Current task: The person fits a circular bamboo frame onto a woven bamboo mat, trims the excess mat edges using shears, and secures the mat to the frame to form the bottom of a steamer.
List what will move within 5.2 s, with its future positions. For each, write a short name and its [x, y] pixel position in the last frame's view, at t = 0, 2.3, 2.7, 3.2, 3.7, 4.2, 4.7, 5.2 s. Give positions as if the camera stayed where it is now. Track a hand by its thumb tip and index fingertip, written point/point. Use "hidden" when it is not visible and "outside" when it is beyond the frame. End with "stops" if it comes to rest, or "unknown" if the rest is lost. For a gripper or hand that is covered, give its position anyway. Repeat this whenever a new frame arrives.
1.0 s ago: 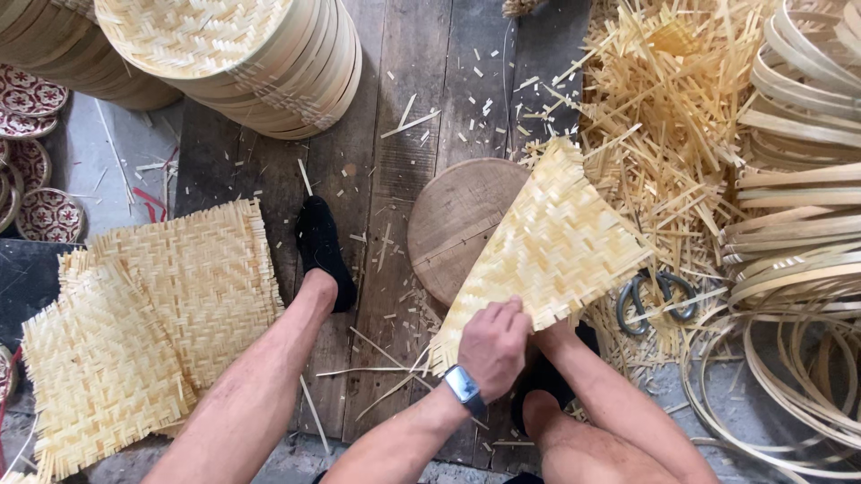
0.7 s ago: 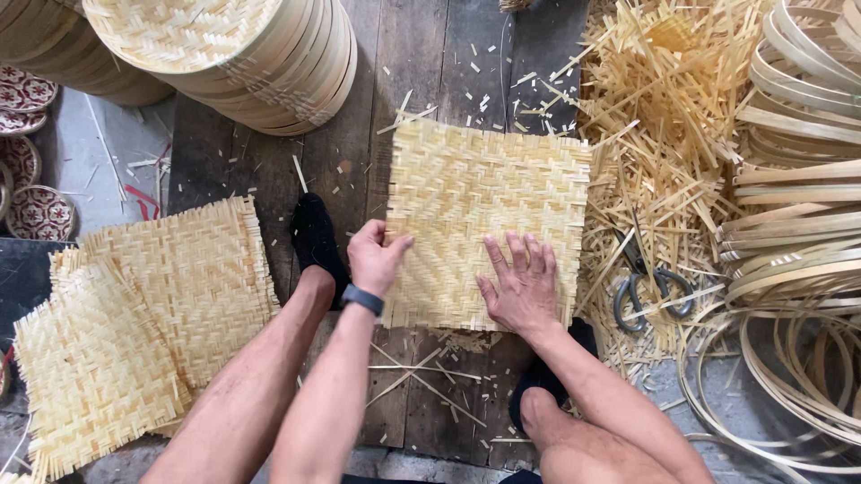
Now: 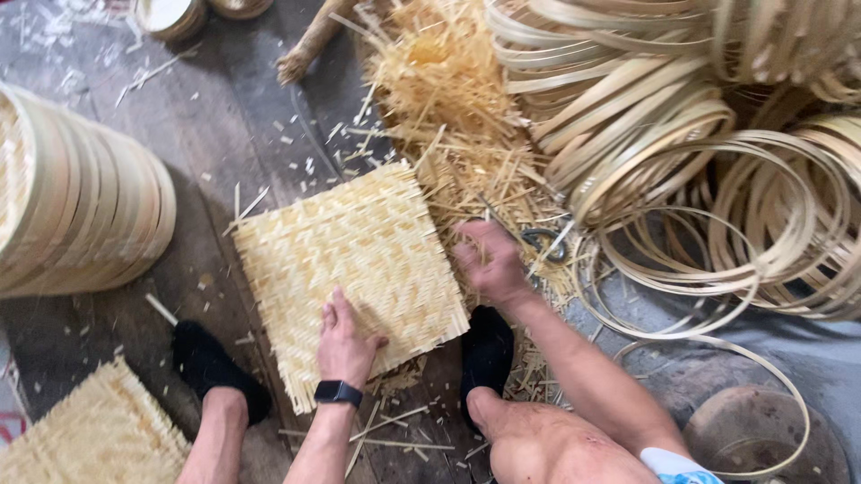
circular bamboo hoop frame: [713, 222] outside [438, 239] [393, 234] [358, 239] [365, 247] [396, 268] [343, 264]
left hand: [383, 335]/[334, 287] [476, 317]/[427, 253] [331, 294]/[364, 285] [286, 295]/[325, 283] [250, 303]/[287, 292] [255, 292]/[283, 282] [270, 289]/[289, 310] [387, 305]/[396, 305]
right hand: [459, 249]/[459, 230] outside outside unknown

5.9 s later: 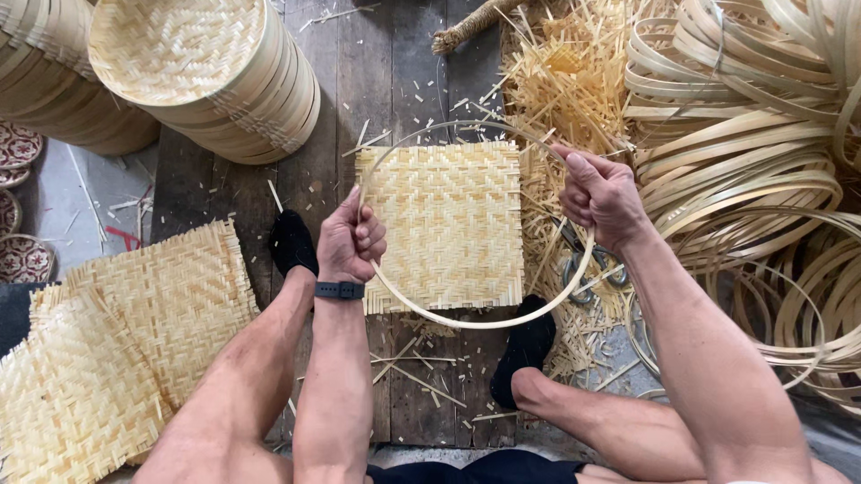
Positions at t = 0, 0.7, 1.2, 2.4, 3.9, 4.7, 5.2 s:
circular bamboo hoop frame: [476, 225] [483, 245] [491, 257] [463, 187] [437, 227] [435, 230] [446, 214]
left hand: [349, 187]/[363, 212] [359, 201]/[377, 220] [395, 191]/[404, 219] [358, 203]/[378, 213] [364, 238]/[356, 234] [365, 244]/[356, 238] [437, 157]/[437, 152]
right hand: [571, 158]/[551, 151] [538, 196]/[525, 162] [574, 175]/[551, 183] [562, 185]/[553, 182] [503, 230]/[509, 225] [499, 230]/[505, 221] [412, 290]/[414, 243]

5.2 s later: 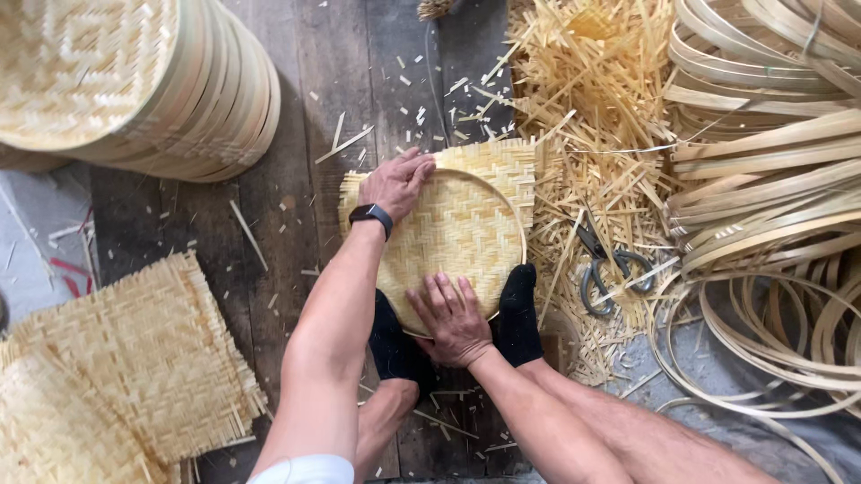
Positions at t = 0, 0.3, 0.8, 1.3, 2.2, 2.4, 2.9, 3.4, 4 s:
woven bamboo mat: [444, 242] [435, 233] [439, 249] [435, 250] [432, 253] [433, 251] [441, 277] [420, 267] [442, 282]
circular bamboo hoop frame: [444, 253] [438, 240] [439, 248] [436, 251] [432, 254] [433, 254] [441, 280] [420, 269] [442, 282]
left hand: [428, 167]/[428, 156] [427, 160]/[427, 158] [431, 160]/[418, 178] [429, 162]/[416, 180] [375, 185]/[372, 211] [346, 200]/[353, 207] [319, 257]/[336, 271] [313, 243]/[336, 250] [338, 243]/[348, 243]
right hand: [414, 333]/[410, 286] [432, 210]/[434, 187] [466, 167]/[471, 168] [496, 172]/[499, 193] [491, 179]/[489, 200] [516, 172]/[521, 185] [596, 278]/[613, 284] [500, 252]/[498, 262] [541, 267]/[531, 257]

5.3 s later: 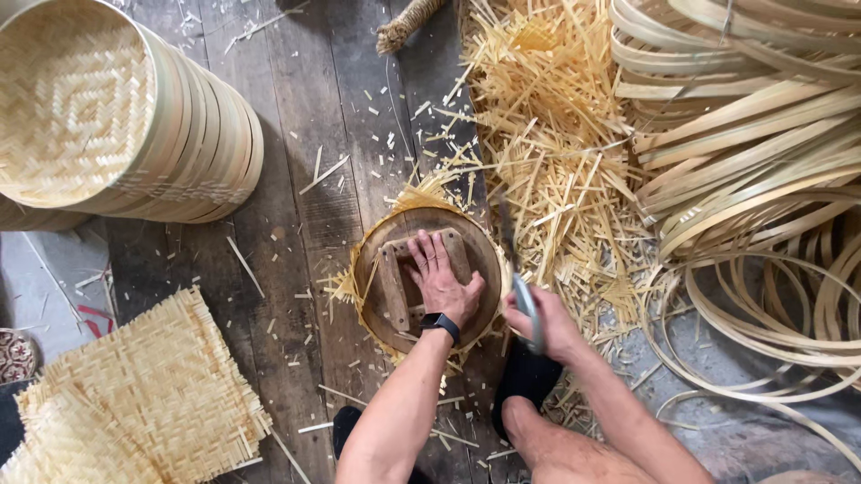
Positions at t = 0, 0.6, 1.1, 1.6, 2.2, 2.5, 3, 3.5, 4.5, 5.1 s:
metal shears: [522, 296] [522, 270] [535, 269] [531, 265] [517, 253] [532, 256] [533, 261] [541, 268] [532, 256] [504, 242]
left hand: [477, 275]/[434, 230] [468, 300]/[452, 241] [460, 315]/[468, 260] [470, 295]/[432, 257] [476, 312]/[447, 258] [465, 328]/[449, 268] [448, 340]/[456, 281] [464, 312]/[436, 255] [467, 321]/[457, 258] [449, 334]/[464, 271]
right hand: [504, 310]/[512, 308] [531, 275]/[547, 278] [537, 270]/[549, 265] [535, 265]/[551, 257] [533, 259]/[543, 245] [548, 255]/[554, 258] [544, 260]/[554, 261] [534, 269]/[556, 266] [557, 252]/[558, 252] [525, 243]/[539, 240]

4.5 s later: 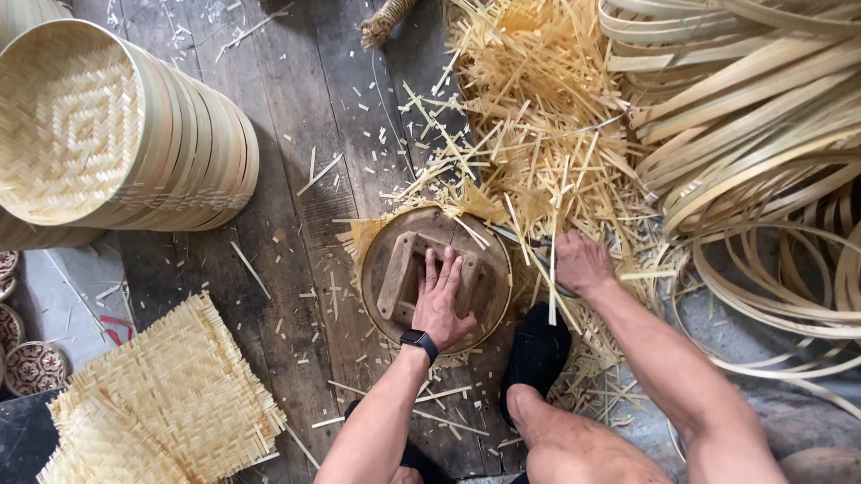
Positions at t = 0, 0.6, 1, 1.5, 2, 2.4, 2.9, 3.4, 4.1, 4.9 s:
woven bamboo mat: [435, 278] [436, 277] [427, 278] [433, 280] [435, 284] [437, 284] [431, 285] [428, 284] [440, 298] [431, 291]
circular bamboo hoop frame: [435, 278] [436, 277] [427, 278] [433, 280] [435, 284] [437, 284] [431, 285] [428, 284] [440, 298] [431, 291]
round wooden mold stool: [435, 278] [435, 277] [426, 278] [433, 280] [433, 281] [437, 282] [431, 283] [428, 283] [447, 300] [430, 290]
metal shears: [538, 249] [508, 236] [538, 248] [532, 246] [535, 252] [544, 261] [537, 243] [532, 227] [596, 263] [596, 263]
left hand: [470, 318]/[457, 255] [453, 332]/[465, 268] [481, 287]/[427, 257] [476, 320]/[447, 261] [457, 339]/[456, 273] [441, 335]/[461, 284] [423, 335]/[453, 298] [428, 329]/[452, 298] [489, 228]/[478, 223] [374, 246]/[373, 248]
right hand: [563, 244]/[565, 243] [529, 236]/[544, 232] [552, 252]/[563, 239] [542, 245]/[560, 240] [531, 245]/[552, 237] [546, 254]/[562, 237] [545, 243]/[563, 248] [539, 227]/[552, 231] [506, 289]/[516, 283] [499, 303]/[507, 301]

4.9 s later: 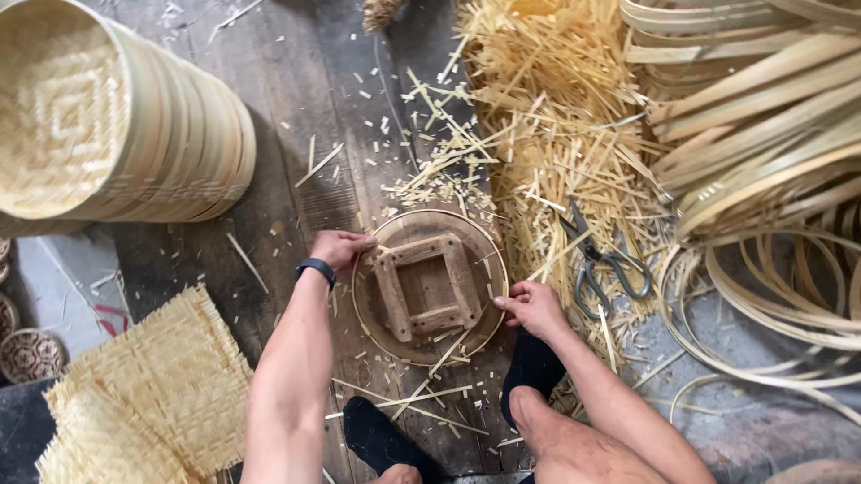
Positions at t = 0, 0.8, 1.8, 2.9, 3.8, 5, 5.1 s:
woven bamboo mat: [429, 286] [434, 260] [410, 254] [398, 251] [253, 112] [17, 117] [18, 120]
circular bamboo hoop frame: [429, 286] [434, 260] [416, 253] [398, 251] [253, 112] [17, 117] [18, 120]
round wooden mold stool: [428, 286] [435, 257] [428, 250] hidden [424, 236] stops
left hand: [371, 240]/[370, 242] [374, 294]/[374, 300] [398, 297]/[379, 295] [302, 225]/[309, 233] [269, 226]/[284, 209] [137, 195]/[94, 158] [163, 214]/[80, 187]
right hand: [498, 301]/[506, 299] [504, 274]/[511, 264] [438, 257]/[438, 232] [508, 286]/[496, 294] [515, 301]/[519, 300] [518, 297]/[523, 295] [519, 294]/[524, 292]

